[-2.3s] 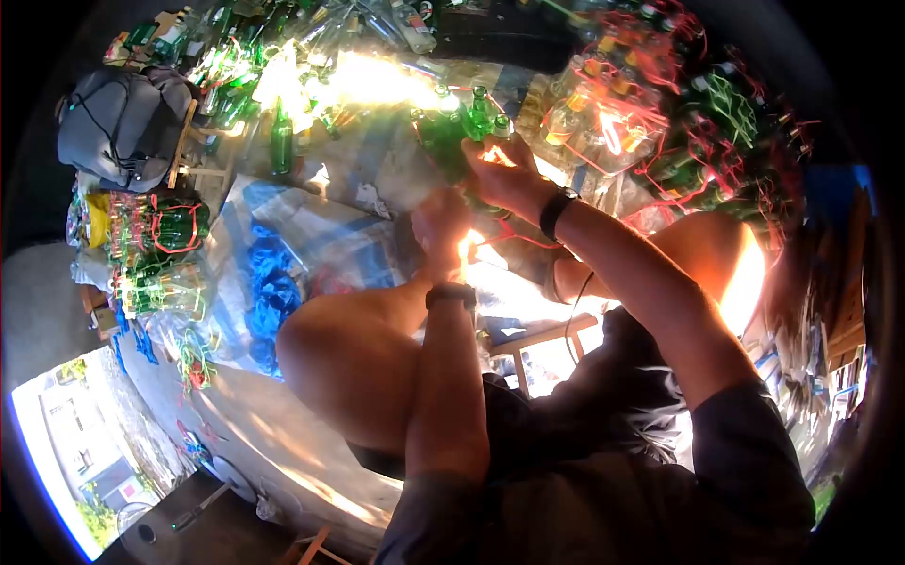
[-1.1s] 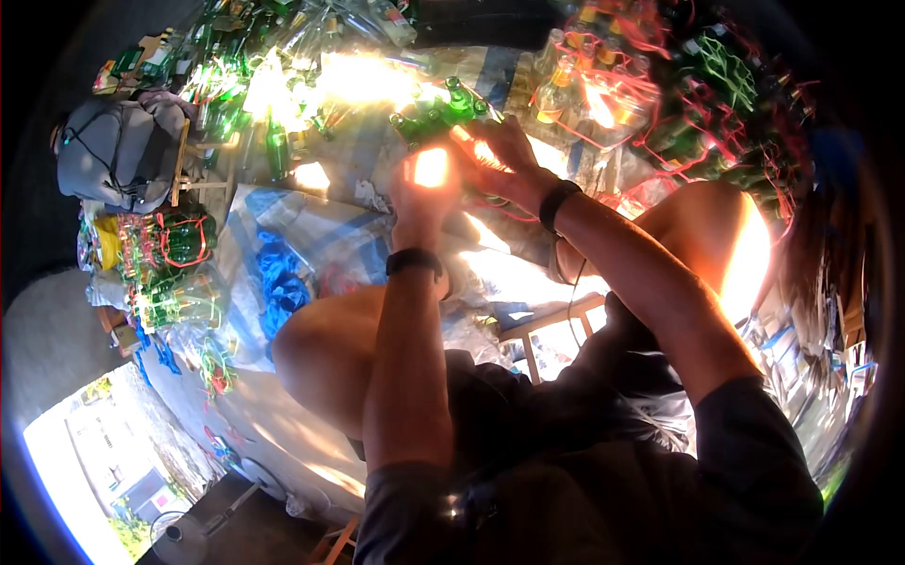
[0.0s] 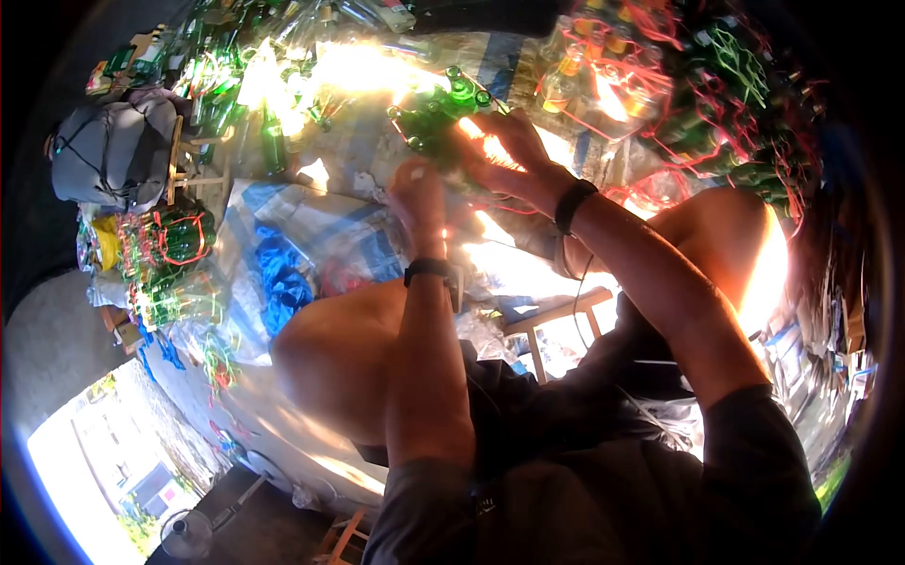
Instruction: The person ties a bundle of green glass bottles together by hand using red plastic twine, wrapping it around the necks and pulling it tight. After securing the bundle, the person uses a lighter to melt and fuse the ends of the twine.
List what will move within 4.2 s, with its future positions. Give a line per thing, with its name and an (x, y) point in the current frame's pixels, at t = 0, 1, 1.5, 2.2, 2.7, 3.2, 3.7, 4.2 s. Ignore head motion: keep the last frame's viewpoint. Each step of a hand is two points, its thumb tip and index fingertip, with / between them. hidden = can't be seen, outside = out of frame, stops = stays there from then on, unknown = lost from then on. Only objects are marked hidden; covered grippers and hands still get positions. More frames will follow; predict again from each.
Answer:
bundle of green glass bottles: (450, 124) (432, 136) stops
red plastic twine: (495, 208) (474, 208) (463, 202) (469, 204) (458, 199) (442, 154) stops
left hand: (427, 160)/(424, 157) (437, 181)/(438, 171) (426, 172)/(440, 166) (422, 166)/(430, 165) (419, 167)/(429, 170) (416, 168)/(426, 167) (413, 169)/(424, 163) (411, 173)/(422, 160)
right hand: (475, 151)/(473, 130) (454, 135)/(440, 140) (450, 149)/(437, 160) (458, 152)/(441, 152) (452, 138)/(455, 136) (462, 133)/(475, 120) (467, 115)/(483, 107) (469, 108)/(484, 113)

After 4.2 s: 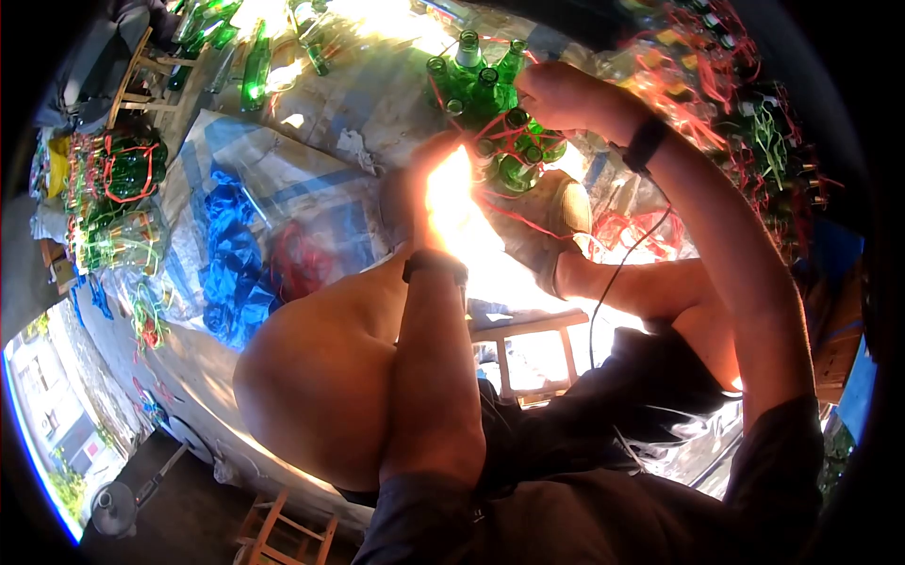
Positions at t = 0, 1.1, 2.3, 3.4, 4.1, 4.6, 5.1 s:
bundle of green glass bottles: (495, 113) (513, 111) (528, 168) (551, 205) (565, 210) (577, 192) (544, 182)
red plastic twine: (489, 133) (495, 132) (525, 250) (512, 288) (477, 307) (457, 268) (451, 261)
left hand: (443, 149)/(458, 137) (460, 118)/(456, 90) (510, 201)/(490, 197) (505, 217)/(486, 218) (529, 231)/(506, 234) (500, 193)/(499, 191) (502, 180)/(501, 166)
right hand: (528, 95)/(541, 106) (523, 167)/(528, 148) (576, 192)/(567, 178) (539, 234)/(546, 199) (572, 219)/(569, 194) (546, 232)/(557, 194) (526, 234)/(538, 191)

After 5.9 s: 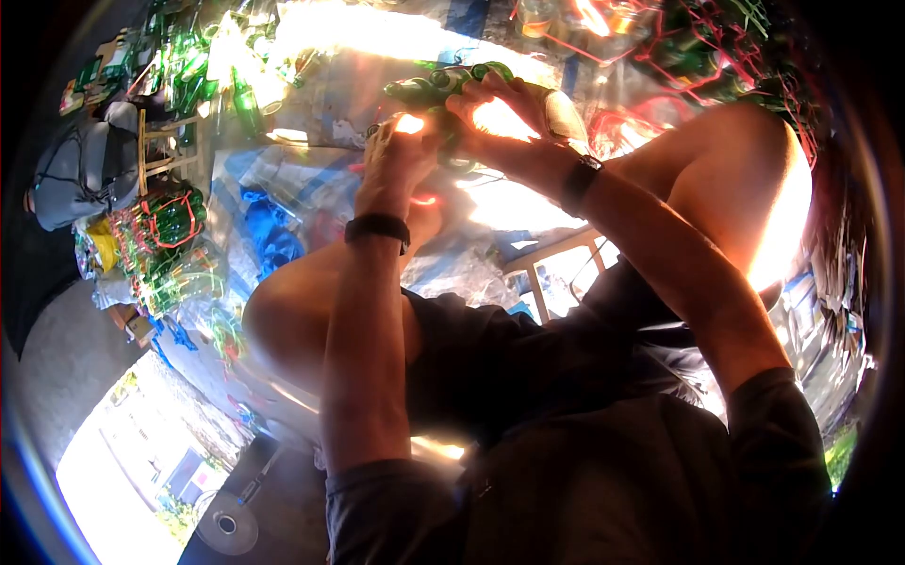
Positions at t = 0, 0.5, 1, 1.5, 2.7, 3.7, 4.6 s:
bundle of green glass bottles: (443, 107) (440, 110) (441, 110) (439, 111) (431, 123) (416, 135) (416, 135)
red plastic twine: (423, 199) (424, 207) (431, 213) (482, 206) (487, 221) (464, 203) (447, 169)
left hand: (440, 132)/(433, 128) (431, 133)/(434, 131) (430, 138)/(429, 141) (432, 150)/(429, 152) (449, 176)/(452, 166) (446, 163)/(451, 157) (456, 180)/(453, 163)
right hand: (472, 125)/(452, 103) (477, 149)/(460, 105) (467, 135)/(457, 111) (451, 140)/(449, 102) (462, 150)/(450, 106) (452, 156)/(430, 158) (444, 158)/(437, 163)

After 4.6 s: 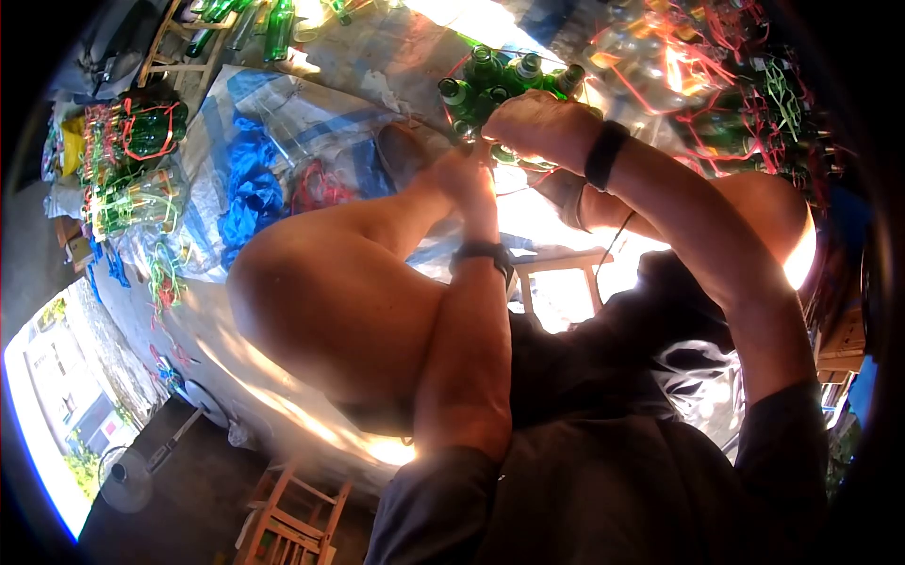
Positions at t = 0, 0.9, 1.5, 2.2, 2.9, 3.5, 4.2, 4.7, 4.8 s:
red plastic twine: (491, 153) (506, 125) (506, 119) (504, 117) (498, 114) (499, 118) (499, 138) (483, 133) (482, 132)
left hand: (483, 169)/(485, 151) (503, 131)/(488, 134) (504, 132)/(498, 130) (497, 128)/(497, 129) (498, 126)/(500, 124) (498, 136)/(495, 129) (481, 141)/(485, 141) (469, 137)/(478, 148) (469, 138)/(476, 151)
right hand: (514, 138)/(500, 140) (522, 101)/(526, 102) (519, 92)/(523, 91) (511, 73)/(509, 71) (498, 67)/(495, 65) (485, 60)/(481, 59) (507, 131)/(488, 84) (506, 124)/(485, 88) (503, 122)/(482, 86)

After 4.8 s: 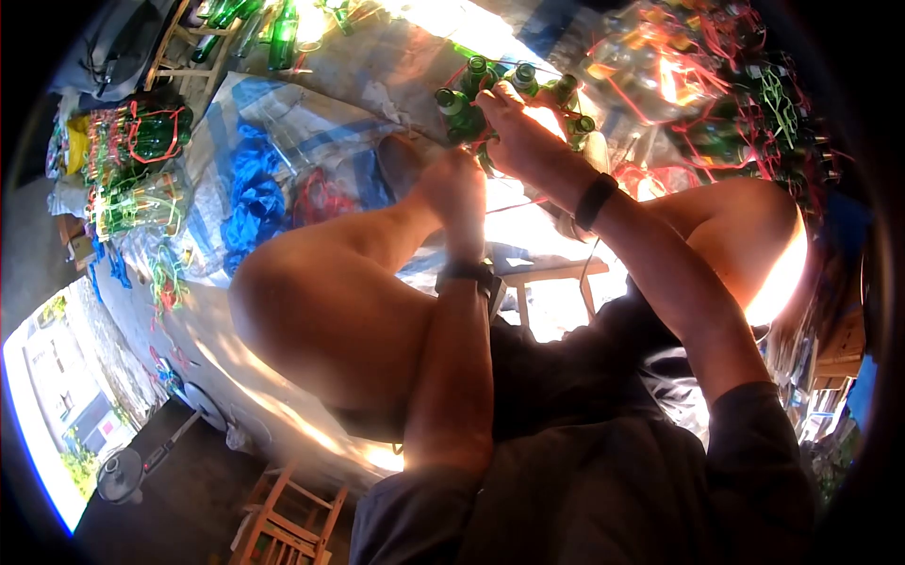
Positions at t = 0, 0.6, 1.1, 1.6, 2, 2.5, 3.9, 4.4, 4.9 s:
red plastic twine: (478, 144) (477, 147) (485, 172) (434, 162) (426, 182) (495, 193) (514, 198) (534, 197) (529, 198)
left hand: (466, 150)/(472, 162) (469, 147)/(468, 151) (470, 118)/(463, 124) (464, 111)/(456, 110) (448, 116)/(439, 114) (456, 122)/(448, 125) (462, 178)/(462, 169) (501, 178)/(501, 173) (496, 181)/(499, 179)
right hand: (498, 134)/(478, 99) (485, 145)/(472, 109) (474, 138)/(464, 106) (482, 128)/(470, 103) (484, 130)/(485, 104) (521, 123)/(524, 114) (555, 160)/(547, 121) (577, 154)/(568, 112) (559, 135)/(557, 123)

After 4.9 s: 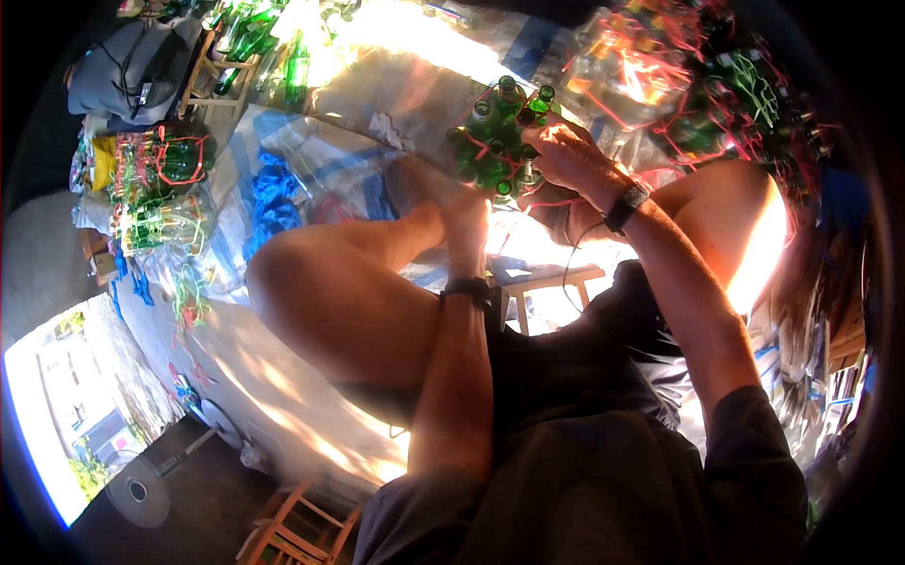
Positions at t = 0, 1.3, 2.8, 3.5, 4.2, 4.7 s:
red plastic twine: (515, 205) (493, 192) (495, 172) (494, 169) (493, 173) (499, 216)
left hand: (483, 192)/(486, 189) (483, 184)/(483, 185) (481, 178)/(484, 185) (477, 180)/(481, 184) (475, 182)/(478, 183) (469, 181)/(466, 162)
right hand: (530, 142)/(528, 132) (490, 182)/(489, 181) (507, 137)/(511, 133) (493, 122)/(499, 123) (499, 126)/(495, 135) (514, 156)/(501, 147)

